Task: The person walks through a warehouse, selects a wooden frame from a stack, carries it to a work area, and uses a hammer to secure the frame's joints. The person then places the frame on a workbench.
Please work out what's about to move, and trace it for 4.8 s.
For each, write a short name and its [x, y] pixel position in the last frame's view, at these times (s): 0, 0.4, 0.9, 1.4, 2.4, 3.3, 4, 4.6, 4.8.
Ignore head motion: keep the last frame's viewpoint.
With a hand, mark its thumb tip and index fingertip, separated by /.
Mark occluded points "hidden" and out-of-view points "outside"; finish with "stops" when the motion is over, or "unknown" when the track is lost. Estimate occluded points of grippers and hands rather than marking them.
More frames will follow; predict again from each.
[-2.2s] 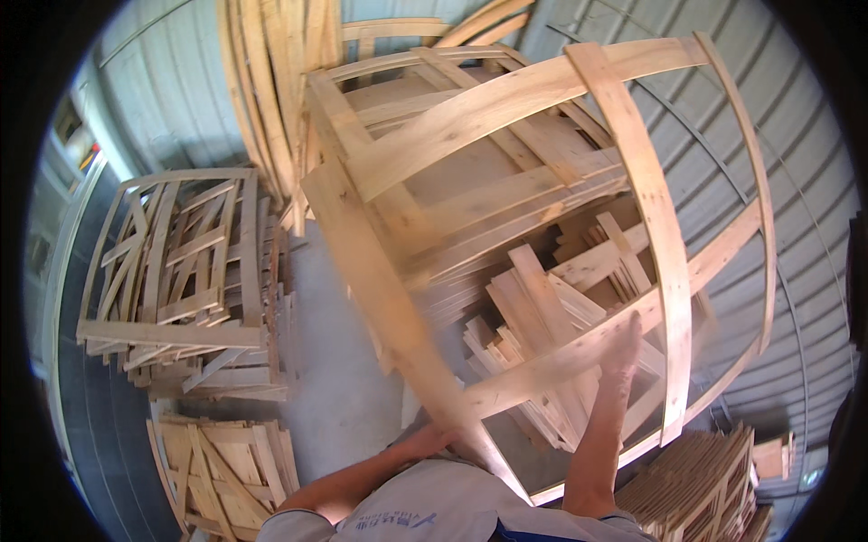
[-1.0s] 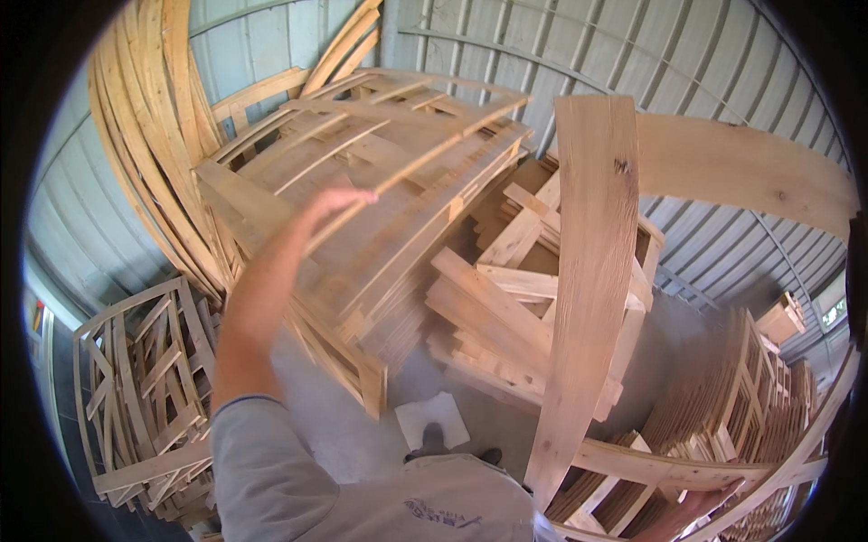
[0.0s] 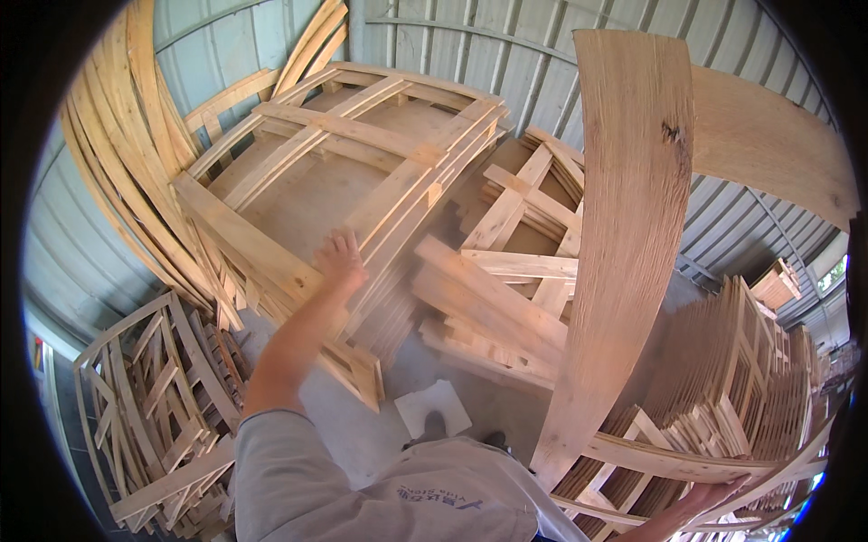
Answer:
wooden lid frame with crossed slats: [780, 472] [785, 465] [776, 461] [790, 455] [791, 450] [804, 475] [803, 459] [804, 424] [809, 406]
wooden lid frame with crossed slats: [321, 125] [321, 116] [341, 76] [318, 126] stops
pale wooden slat frame: [325, 137] [327, 127] [345, 86] [323, 140] stops
left hand: [363, 265]/[347, 230] [338, 234]/[337, 216] [261, 145]/[266, 137] [359, 223]/[347, 213] [610, 439]/[605, 426] [645, 429]/[641, 434] [675, 422]/[668, 430] [685, 413]/[675, 416] [688, 399]/[681, 405]
right hand: [748, 478]/[746, 456] [748, 470]/[745, 450] [750, 462]/[748, 445] [750, 465]/[748, 450] [761, 454]/[759, 437] [763, 503]/[773, 467] [775, 460]/[775, 446] [782, 422]/[779, 410] [785, 402]/[782, 391]

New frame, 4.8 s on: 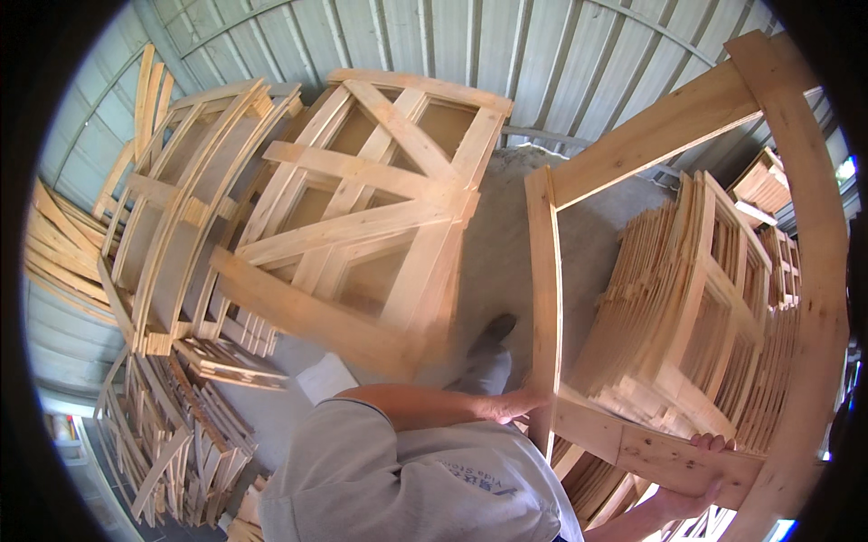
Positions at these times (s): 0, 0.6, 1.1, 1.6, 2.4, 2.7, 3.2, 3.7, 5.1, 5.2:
wooden lid frame with crossed slats: [784, 481] [822, 316] [827, 278] [819, 241] [798, 190] [795, 182] [797, 183] [798, 181] [836, 281] [839, 284]
left hand: [550, 397]/[554, 398] [604, 292]/[602, 314] [645, 247]/[640, 266] [671, 208]/[663, 228] [683, 164]/[672, 182] [700, 161]/[689, 177] [716, 164]/[701, 177] [726, 167]/[712, 172] [784, 256]/[773, 259] [791, 263]/[781, 265]
right hand: [718, 481]/[728, 438] [769, 289]/[764, 274] [789, 206]/[784, 201] [783, 177]/[781, 179] [763, 129]/[766, 137] [768, 128]/[771, 137] [777, 136]/[780, 147] [781, 142]/[785, 154] [831, 242]/[831, 252] [835, 249]/[835, 260]

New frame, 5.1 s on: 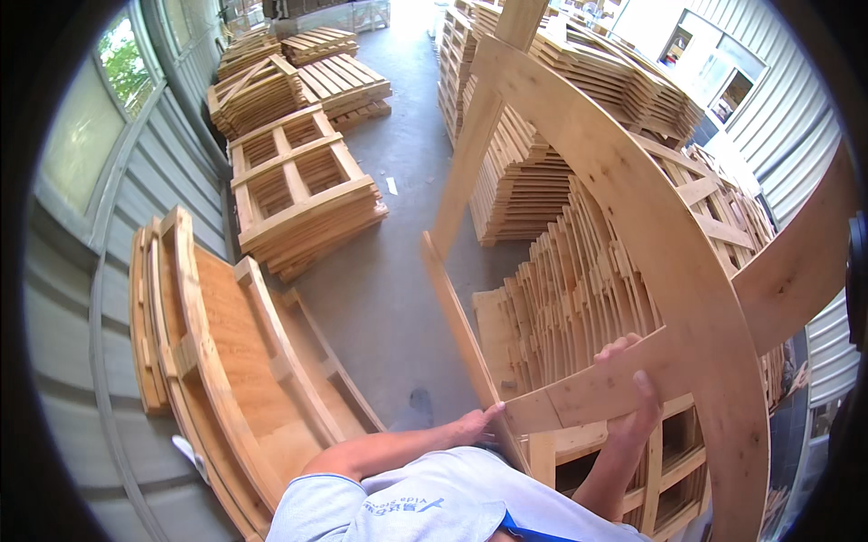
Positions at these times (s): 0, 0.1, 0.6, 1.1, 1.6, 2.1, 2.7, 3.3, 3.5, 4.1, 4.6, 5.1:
wooden lid frame with crossed slats: [712, 336] [707, 298] [625, 142] [550, 61] [539, 48] [516, 28] [478, 9] [473, 11] [472, 8] outside outside outside
left hand: [503, 407]/[508, 422] [501, 370]/[504, 391] [482, 234]/[487, 259] [449, 149]/[453, 175] [456, 118]/[463, 139] [448, 93]/[452, 112] [423, 65]/[426, 76] [427, 52]/[432, 61] [429, 45]/[433, 56] [428, 32]/[430, 39] [427, 24]/[429, 33] [424, 17]/[426, 25]
right hand: [641, 382]/[634, 340] [637, 311]/[627, 276] [550, 116]/[542, 108] [487, 53]/[486, 51] [481, 32]/[484, 33] [466, 19]/[470, 21] [435, 1]/[438, 4] outside outside outside outside outside

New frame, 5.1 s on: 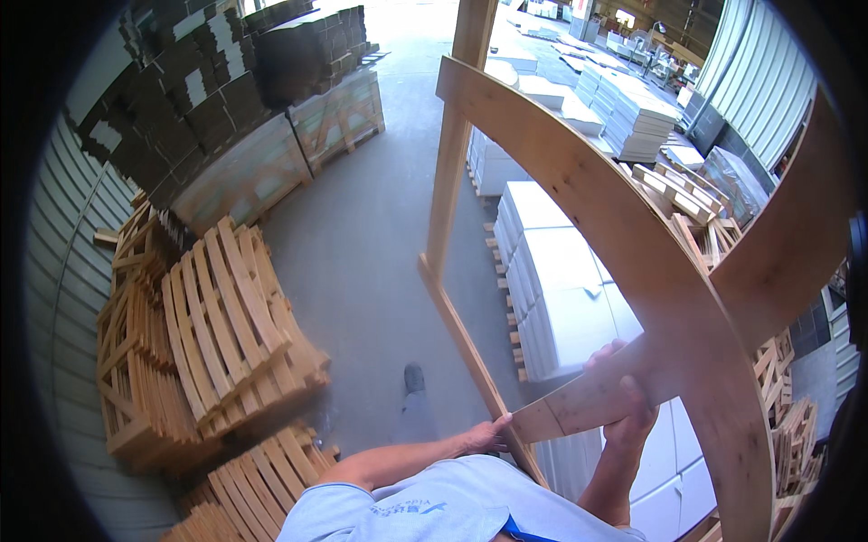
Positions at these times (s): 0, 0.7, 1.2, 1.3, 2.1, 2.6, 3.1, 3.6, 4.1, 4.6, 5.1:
wooden lid frame with crossed slats: [698, 341] [586, 144] [531, 63] [518, 59] [487, 29] [476, 23] [470, 18] [461, 16] [448, 7] [434, 3] [419, 4]
left hand: [510, 415]/[514, 426] [467, 234]/[476, 258] [455, 154]/[463, 178] [448, 144]/[455, 168] [440, 87]/[448, 102] [435, 75]/[441, 89] [438, 60]/[444, 72] [439, 51]/[444, 58] [426, 42]/[432, 50] [416, 34]/[422, 41] [403, 35]/[409, 42]
right hand: [631, 383]/[625, 341] [497, 109]/[503, 108] [461, 46]/[467, 47] [453, 44]/[460, 45] [444, 18]/[449, 20] [439, 15]/[443, 17] [439, 10]/[443, 11] [437, 7]/[439, 9] [425, 3]/[427, 5] [417, 1]/[417, 3] [404, 3]/[403, 4]

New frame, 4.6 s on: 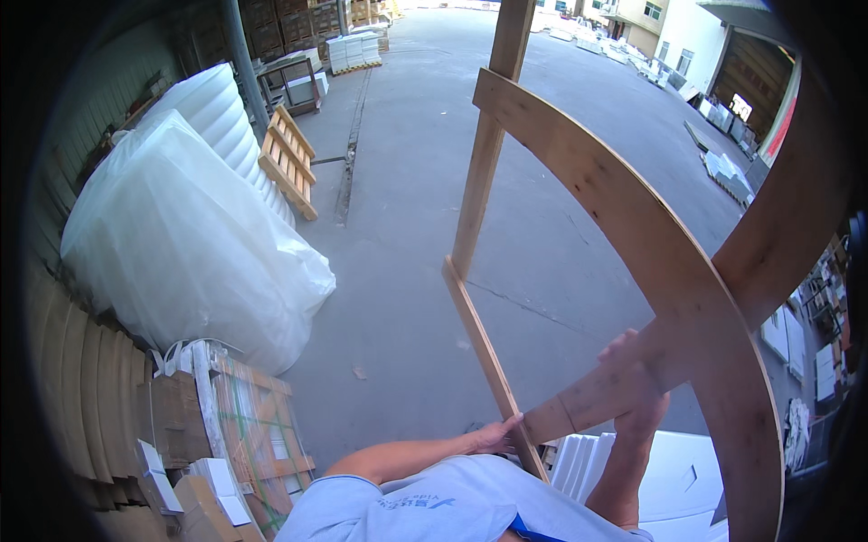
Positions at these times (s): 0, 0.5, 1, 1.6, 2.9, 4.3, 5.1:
wooden lid frame with crossed slats: [705, 322] [627, 180] [572, 111] [503, 64] [409, 34] [321, 38] [269, 52]
left hand: [519, 413]/[528, 428] [499, 300]/[509, 324] [479, 204]/[488, 229] [451, 146]/[460, 158] [388, 88]/[396, 96] [316, 80]/[324, 85] [272, 89]/[277, 91]
right hand: [639, 367]/[632, 338] [561, 175]/[556, 166] [515, 101]/[513, 100] [462, 59]/[462, 63] [384, 34]/[384, 37] [308, 39]/[307, 42] [261, 55]/[259, 58]

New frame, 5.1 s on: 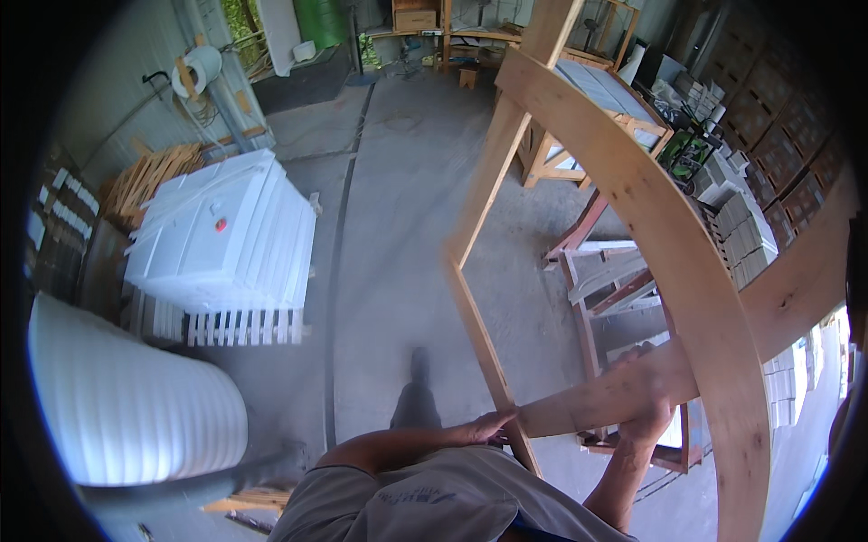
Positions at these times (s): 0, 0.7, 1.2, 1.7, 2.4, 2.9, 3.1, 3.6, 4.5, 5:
wooden lid frame with crossed slats: [719, 346] [675, 178] [642, 94] [619, 39] [609, 41] [593, 55] [591, 66] stops
left hand: [517, 411]/[522, 421] [513, 243]/[518, 262] [528, 156]/[531, 173] [517, 89]/[523, 97] [524, 66]/[525, 72] [512, 45]/[510, 44] [510, 46]/[509, 40] [513, 50]/[513, 45] stops
right hand: [657, 383]/[650, 348] [593, 116]/[595, 118] [582, 59]/[585, 65] [580, 30]/[582, 36] [589, 40]/[587, 43] [587, 71]/[584, 73] [582, 90]/[585, 91] [579, 101]/[584, 102] [583, 92]/[582, 93] [584, 90]/[584, 97]

